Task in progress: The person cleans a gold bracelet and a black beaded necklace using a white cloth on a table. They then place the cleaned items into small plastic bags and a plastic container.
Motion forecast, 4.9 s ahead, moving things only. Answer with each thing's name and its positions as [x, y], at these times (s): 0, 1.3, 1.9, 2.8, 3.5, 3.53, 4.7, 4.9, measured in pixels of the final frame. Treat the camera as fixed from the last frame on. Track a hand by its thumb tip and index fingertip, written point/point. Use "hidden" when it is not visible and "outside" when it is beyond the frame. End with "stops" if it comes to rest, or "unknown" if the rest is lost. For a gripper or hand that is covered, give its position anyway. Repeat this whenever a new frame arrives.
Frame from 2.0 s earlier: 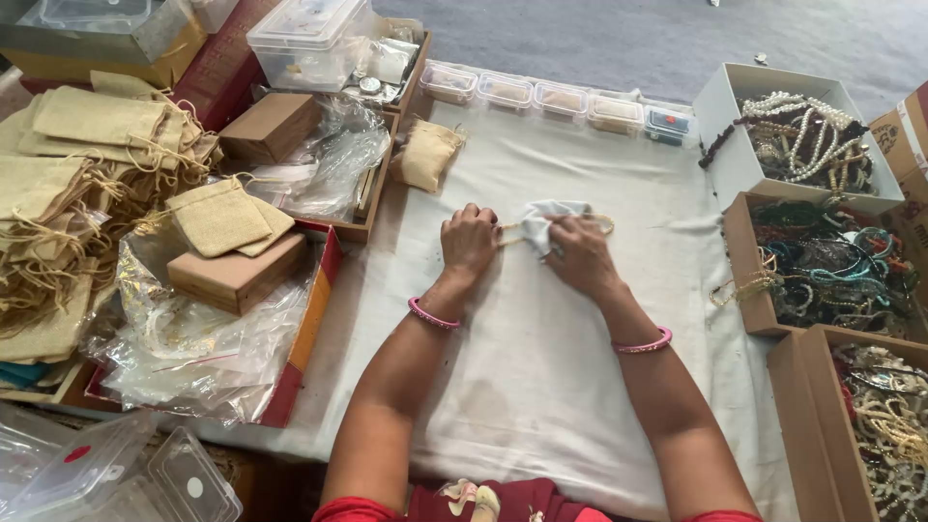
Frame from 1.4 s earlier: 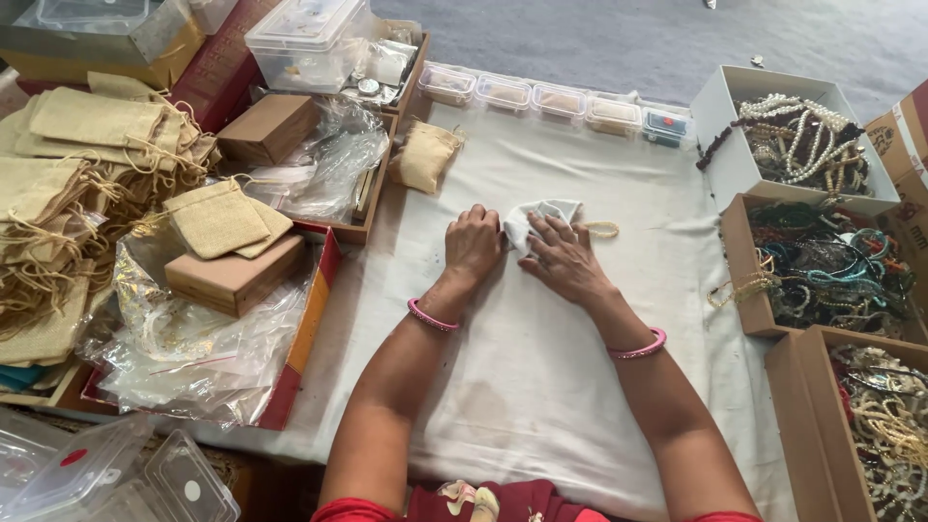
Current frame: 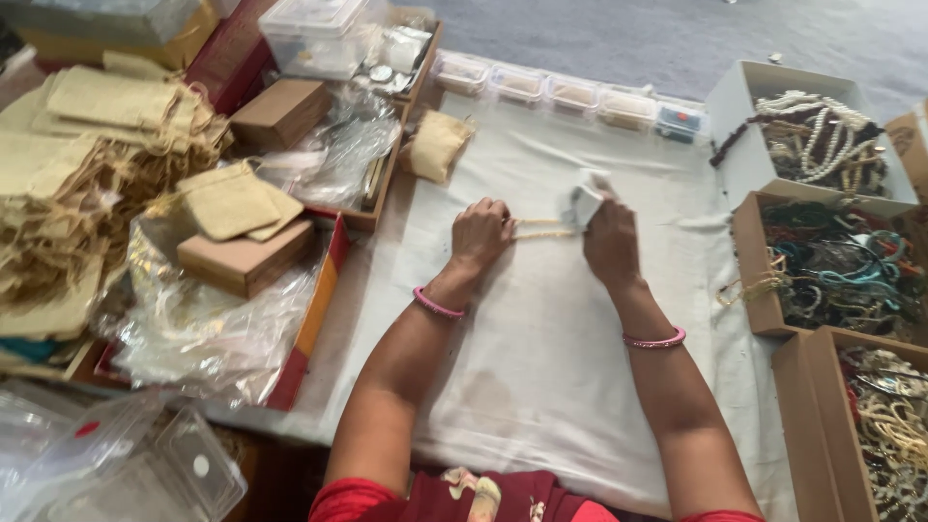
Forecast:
white cloth: [587, 200] [630, 201] [598, 198] [612, 204] [582, 209] [589, 208] [606, 212] [609, 196]
left hand: [514, 221]/[505, 218] [492, 219]/[481, 212] [499, 222]/[490, 217] [499, 220]/[494, 214] [531, 221]/[521, 219] [530, 219]/[520, 217] [494, 215]/[493, 212] [508, 219]/[493, 201]
right hand: [592, 222]/[603, 195] [620, 218]/[621, 208] [580, 226]/[591, 204] [607, 220]/[611, 210] [587, 230]/[597, 215] [593, 228]/[604, 214] [612, 225]/[609, 216] [615, 224]/[606, 205]

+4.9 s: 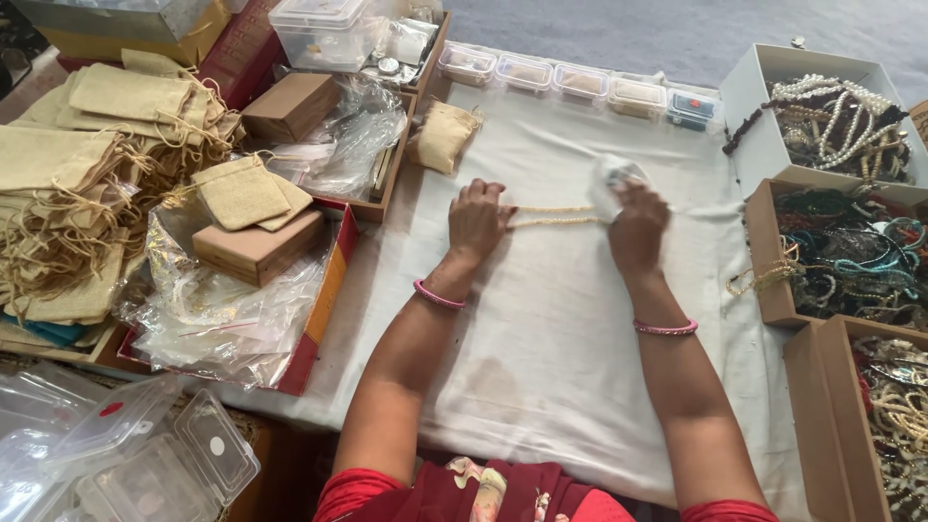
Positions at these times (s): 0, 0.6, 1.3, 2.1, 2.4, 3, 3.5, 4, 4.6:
white cloth: [618, 183] [601, 194] [579, 199] [569, 197] [628, 198] [613, 200] [622, 199] [575, 200] [572, 206]
gold beaded bracelet: [557, 216] [551, 207] [545, 206] [525, 204] [565, 206] [561, 211] [567, 213] [539, 207] [544, 210]
left hand: [515, 207]/[500, 188] [506, 210]/[516, 202] [547, 239]/[543, 234] [540, 234]/[545, 230] [535, 223]/[530, 221] [522, 225]/[523, 223] [544, 238]/[543, 239] [547, 242]/[543, 242] [532, 218]/[541, 208]
right hand: [624, 211]/[615, 191] [601, 214]/[595, 193] [577, 228]/[584, 201] [578, 221]/[563, 204] [627, 210]/[623, 200] [621, 220]/[621, 201] [618, 208]/[611, 202] [591, 220]/[577, 206] [576, 227]/[567, 215]

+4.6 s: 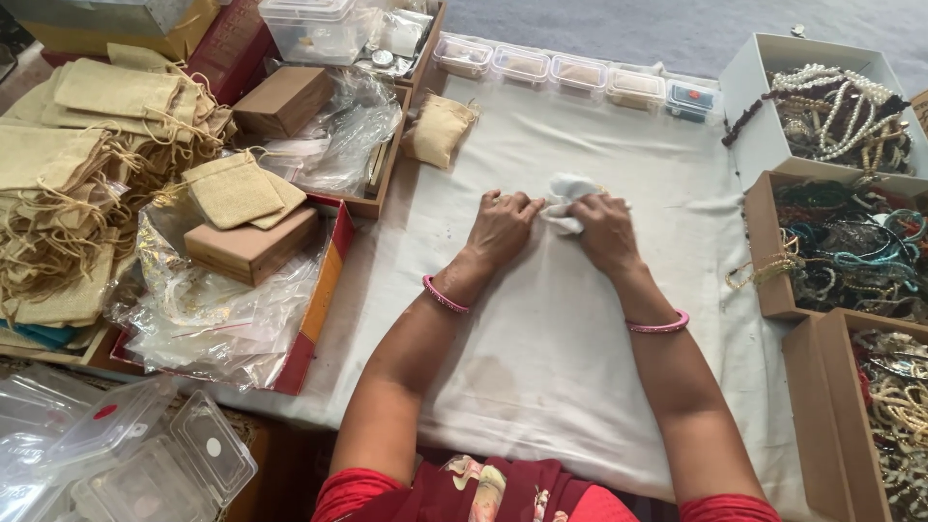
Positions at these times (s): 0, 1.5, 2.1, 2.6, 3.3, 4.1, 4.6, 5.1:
white cloth: [570, 200] [693, 207] stops
gold beaded bracelet: [542, 204] [571, 200] [558, 197] [566, 206] [546, 209] [553, 214] [546, 201] [553, 218]
left hand: [530, 212]/[539, 202] [544, 216]/[548, 208] [538, 189]/[552, 195] [549, 213]/[557, 203] [537, 191]/[552, 205] [549, 223]/[554, 222] [540, 214]/[553, 183] [548, 227]/[548, 214]
right hand: [574, 221]/[565, 208] [605, 202]/[635, 156] [568, 209]/[579, 208] [551, 228]/[556, 225] [551, 222]/[567, 216] [563, 214]/[573, 210] [551, 231]/[554, 221] [564, 220]/[565, 215]

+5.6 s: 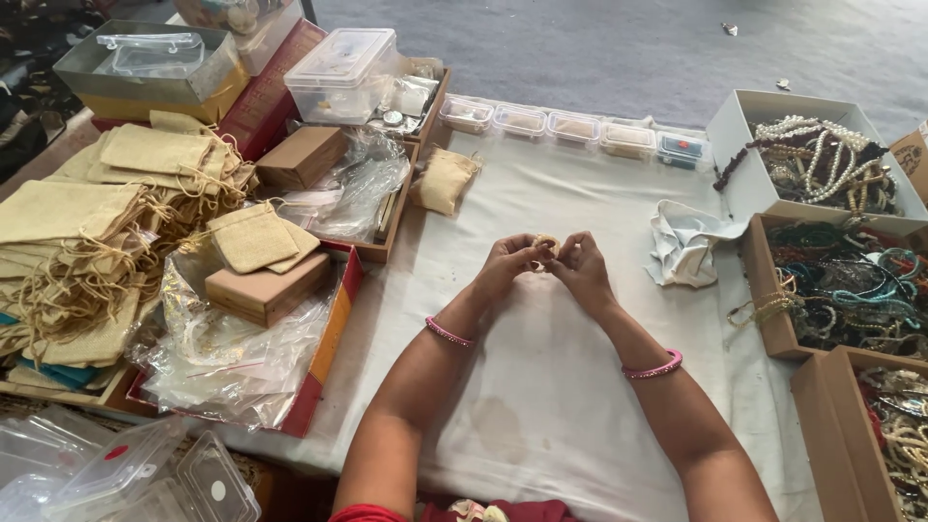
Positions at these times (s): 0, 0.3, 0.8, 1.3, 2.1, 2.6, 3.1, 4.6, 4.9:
left hand: [542, 246]/[547, 249] [531, 236]/[535, 235] [536, 247]/[531, 244] [540, 252]/[538, 256] [545, 246]/[543, 250] [542, 256]/[545, 255] [539, 255]/[539, 245] [221, 380]/[230, 367] [228, 367]/[229, 366]
right hand: [548, 259]/[563, 248] [550, 258]/[556, 248] [551, 261]/[549, 251] [571, 243]/[572, 235] [543, 266]/[540, 258] [551, 257]/[551, 231] [548, 258]/[544, 238] [539, 252]/[533, 243] [540, 254]/[535, 244]

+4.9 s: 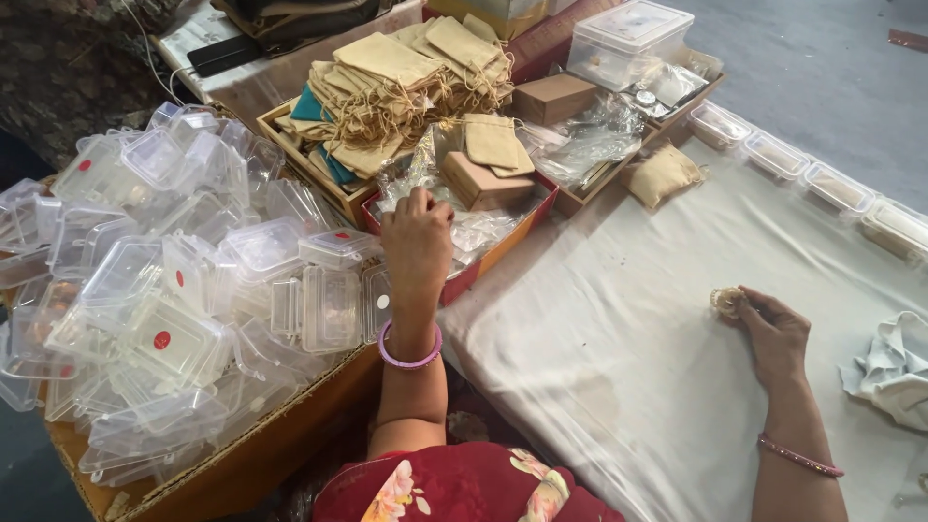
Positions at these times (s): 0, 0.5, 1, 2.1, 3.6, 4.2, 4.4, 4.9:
small clear plastic bag: hidden [700, 242] [694, 262] [713, 282] [733, 275] [727, 288] [727, 290] [729, 283]
left hand: [444, 216]/[445, 216] [683, 229]/[700, 229] [703, 278]/[692, 267] [712, 280]/[743, 244] [722, 286]/[751, 225] stops
right hand: [739, 300]/[739, 289] [747, 305]/[746, 293] [744, 305]/[743, 292] [719, 308]/[723, 279] [723, 308]/[736, 290] stops

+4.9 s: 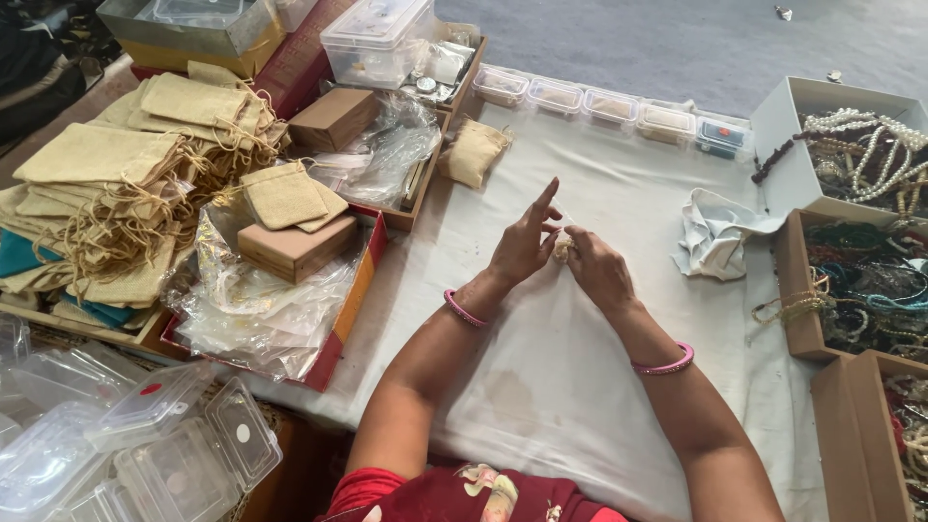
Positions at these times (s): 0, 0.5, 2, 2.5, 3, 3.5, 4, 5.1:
gold beaded bracelet: [561, 249] [566, 247] [562, 251] [559, 252] [555, 259] [580, 238] [562, 240] [548, 218]
small clear plastic bag: [560, 229] [561, 234] [560, 232] [561, 231] [555, 250] [551, 242] [555, 239] [541, 214]
left hand: [558, 236]/[551, 178] [560, 239]/[562, 185] [554, 228]/[570, 195] [550, 228]/[570, 193] [559, 267]/[580, 209] [554, 244]/[561, 213] [567, 246]/[567, 212] [557, 219]/[529, 168]
right hand: [570, 250]/[570, 228] [571, 250]/[576, 232] [569, 251]/[575, 231] [566, 255]/[570, 236] [566, 260]/[564, 249] [586, 240]/[588, 222] [566, 236]/[570, 227] [561, 247]/[574, 221]

